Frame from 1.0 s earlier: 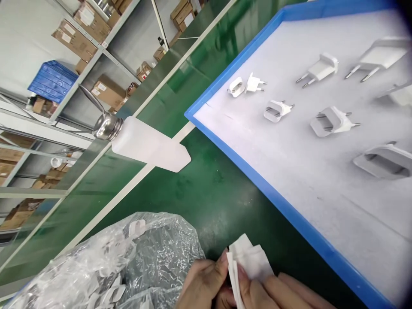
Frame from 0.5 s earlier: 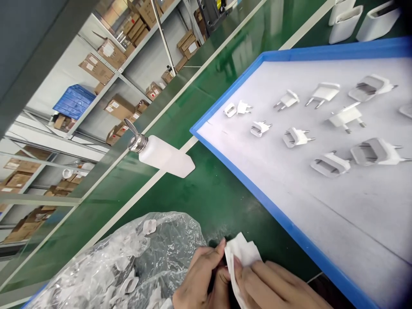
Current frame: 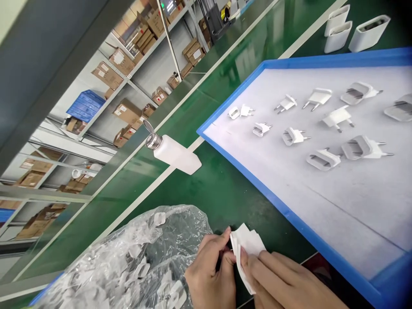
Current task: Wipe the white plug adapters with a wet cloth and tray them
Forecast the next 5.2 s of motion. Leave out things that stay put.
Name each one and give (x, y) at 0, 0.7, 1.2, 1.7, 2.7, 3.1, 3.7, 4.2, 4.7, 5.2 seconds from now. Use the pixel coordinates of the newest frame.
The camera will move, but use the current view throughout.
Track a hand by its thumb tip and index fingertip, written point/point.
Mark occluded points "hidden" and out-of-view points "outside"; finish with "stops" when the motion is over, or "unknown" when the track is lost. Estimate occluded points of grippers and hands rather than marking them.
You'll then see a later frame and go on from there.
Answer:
white folded cloth: hidden (248, 247) (240, 235) (245, 232) (243, 232) (242, 233) (244, 246) (243, 237) (243, 240) (250, 232)
left hand: (222, 246)/(232, 231) (224, 247)/(232, 231) (224, 249)/(233, 231) (231, 248)/(232, 232) (228, 246)/(233, 232) (228, 246)/(234, 232) (226, 246)/(233, 232) (228, 244)/(236, 238) (226, 246)/(234, 234) (228, 251)/(234, 231)

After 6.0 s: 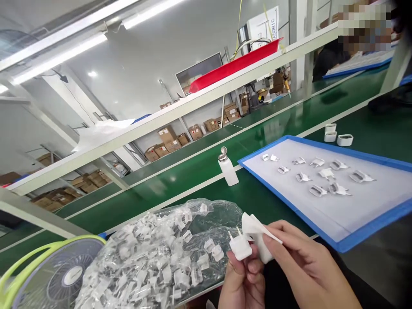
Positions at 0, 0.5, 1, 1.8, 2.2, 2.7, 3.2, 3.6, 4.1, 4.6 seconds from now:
white folded cloth: (259, 233) (271, 245) (271, 256) (281, 209) (269, 223) (272, 237) stops
white plug adapter: (240, 246) (257, 241) (253, 238) (265, 224) (260, 231) stops
left hand: (235, 254)/(245, 245) (257, 247)/(248, 234) (242, 245)/(247, 234) (254, 230)/(265, 219) (257, 233)/(266, 230) (256, 234)/(268, 227) (254, 233)/(267, 224) (254, 229)/(266, 223) stops
right hand: (258, 222)/(254, 227) (273, 234)/(266, 239) (275, 240)/(274, 255) (288, 223)/(274, 213) (274, 236)/(261, 230) (265, 227)/(268, 232) (266, 228)/(268, 232) (268, 227)/(269, 229) (269, 229)/(271, 231) (269, 231)/(270, 232)

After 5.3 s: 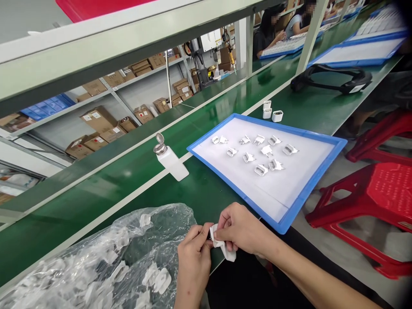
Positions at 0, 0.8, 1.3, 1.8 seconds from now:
white folded cloth: (224, 245) (226, 236) (224, 242) (226, 247)

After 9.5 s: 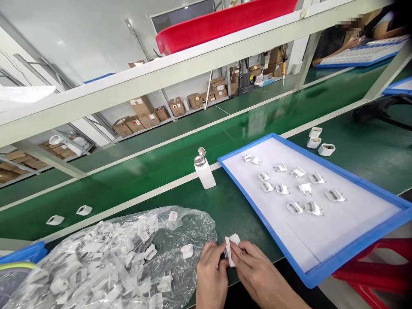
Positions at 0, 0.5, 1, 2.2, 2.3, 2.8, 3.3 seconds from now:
white folded cloth: (233, 244) (233, 248) (250, 247) (245, 250) (242, 253) (259, 267) (261, 300)
white plug adapter: (227, 251) (228, 254) (231, 254) (233, 257) (233, 261) (233, 256) (231, 263)
left hand: (218, 260)/(230, 246) (217, 262)/(230, 249) (223, 259)/(225, 247) (226, 261)/(231, 250) (222, 258)/(229, 248) (228, 261)/(228, 248) (227, 272)/(225, 251)
right hand: (236, 263)/(222, 250) (238, 269)/(224, 256) (260, 263)/(245, 244) (247, 269)/(236, 247) (245, 282)/(233, 257) (270, 284)/(253, 260) (268, 299)/(248, 282)

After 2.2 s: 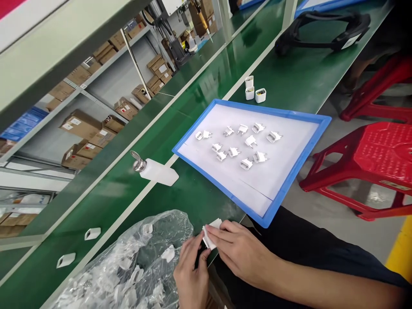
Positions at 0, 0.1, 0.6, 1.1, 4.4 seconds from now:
white folded cloth: (212, 231) (212, 233) (226, 239) (224, 274) (241, 219)
white plug adapter: (206, 241) (207, 245) (207, 240) (200, 251) (225, 152)
left hand: (202, 248)/(205, 235) (198, 247)/(203, 234) (204, 247)/(202, 234) (199, 262)/(194, 243) (171, 184)/(174, 186)
right hand: (217, 247)/(204, 233) (219, 258)/(204, 243) (237, 248)/(221, 235) (230, 269)/(212, 264) (231, 207)/(235, 207)

